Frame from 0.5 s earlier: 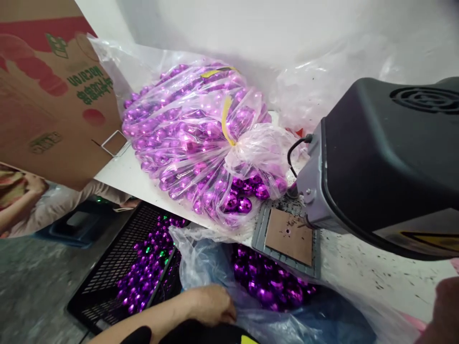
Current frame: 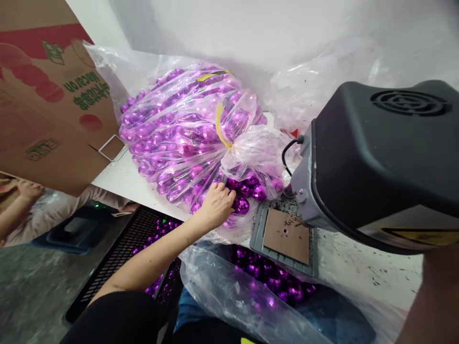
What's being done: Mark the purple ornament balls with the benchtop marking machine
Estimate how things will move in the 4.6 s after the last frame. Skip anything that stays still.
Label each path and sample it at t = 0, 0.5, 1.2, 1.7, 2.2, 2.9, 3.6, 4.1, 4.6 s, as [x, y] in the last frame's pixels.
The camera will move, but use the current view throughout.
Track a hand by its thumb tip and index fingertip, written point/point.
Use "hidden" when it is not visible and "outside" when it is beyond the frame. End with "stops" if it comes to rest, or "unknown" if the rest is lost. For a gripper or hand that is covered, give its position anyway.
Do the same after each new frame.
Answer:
purple ornament ball: hidden [262, 223] [278, 220] [286, 224] [291, 230] [292, 229] [290, 229] [293, 230] hidden
left hand: [234, 206]/[235, 197] [255, 207]/[268, 213] [278, 219]/[279, 209] [291, 234]/[289, 219] [299, 240]/[298, 222] [302, 241]/[301, 223] [304, 240]/[301, 222] [301, 241]/[299, 222] [275, 293]/[278, 249]

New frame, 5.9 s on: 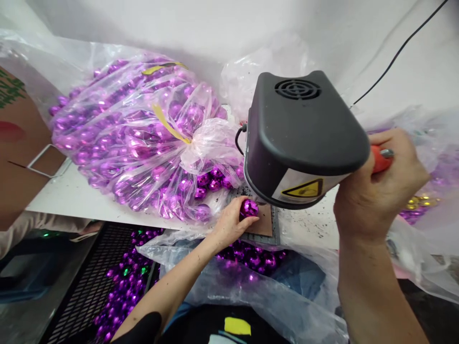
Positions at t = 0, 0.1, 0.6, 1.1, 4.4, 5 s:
red-handled machine lever: [380, 159] [380, 159] [383, 158] [380, 153] hidden [386, 168]
left hand: [256, 215]/[251, 200] [259, 216]/[254, 202] [251, 208]/[245, 195] [256, 213]/[254, 202] [209, 219]/[215, 203] [216, 203]/[217, 193]
right hand: [355, 138]/[344, 154] [353, 138]/[343, 154] [354, 139]/[342, 151] [350, 134]/[338, 146] unknown

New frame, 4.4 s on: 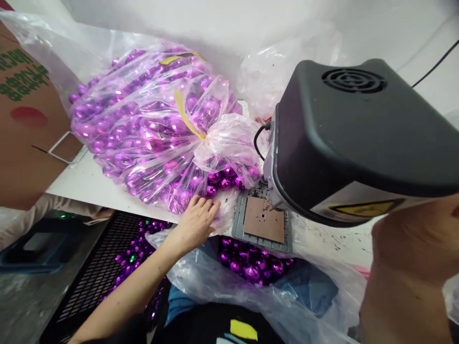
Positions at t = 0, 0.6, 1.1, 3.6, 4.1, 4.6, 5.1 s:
red-handled machine lever: hidden outside outside [357, 260] [428, 226] hidden hidden
purple ornament ball: hidden hidden [228, 195] [268, 214] [266, 214] hidden hidden
left hand: [218, 218]/[225, 202] [227, 202]/[228, 191] [233, 205]/[235, 190] [276, 221]/[274, 206] [275, 224]/[272, 206] [239, 189]/[242, 177] [239, 193]/[231, 174]

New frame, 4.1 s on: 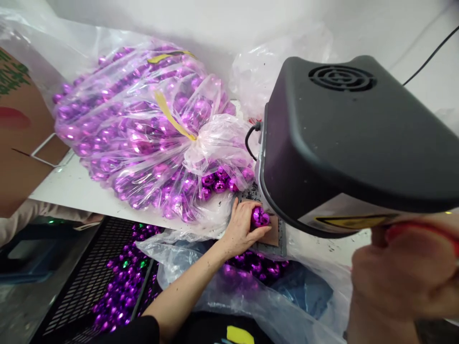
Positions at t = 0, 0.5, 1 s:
left hand: [268, 227]/[265, 209] [232, 193]/[235, 180] [231, 197]/[223, 177]
right hand: [369, 225]/[355, 212] [431, 180]/[391, 177] [410, 129]/[382, 151]

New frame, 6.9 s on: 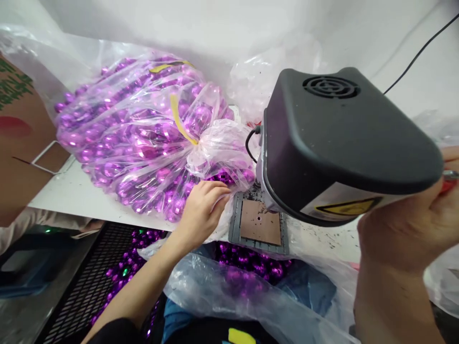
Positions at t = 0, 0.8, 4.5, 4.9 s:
red-handled machine lever: [448, 182] [428, 152] hidden [429, 144]
purple ornament ball: hidden [242, 216] [255, 244] hidden
right hand: [431, 162]/[381, 164] [395, 129]/[376, 149] [409, 199]/[373, 182] [399, 129]/[377, 153]

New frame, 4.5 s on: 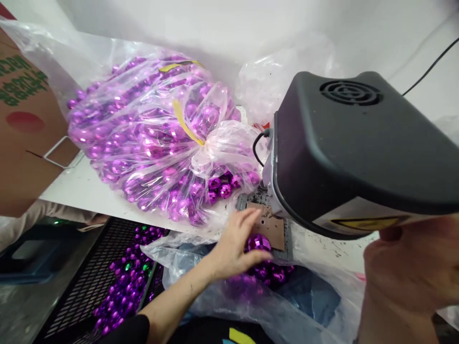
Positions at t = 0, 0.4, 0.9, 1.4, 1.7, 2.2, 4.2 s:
red-handled machine lever: hidden [457, 155] [458, 154] [458, 154] outside outside [421, 260]
purple ornament ball: hidden hidden [251, 215] [254, 214] [261, 218] [268, 222] [269, 221]
left hand: [269, 254]/[262, 212] [231, 193]/[232, 185] [248, 209]/[251, 201] [263, 224]/[256, 204] [267, 227]/[263, 208] [276, 229]/[272, 214] [276, 228]/[272, 212]
right hand: [434, 215]/[390, 192] [424, 137]/[395, 161] [435, 140]/[391, 157] [417, 136]/[390, 159] [424, 135]/[394, 157] [425, 135]/[391, 157] [364, 234]/[354, 221]

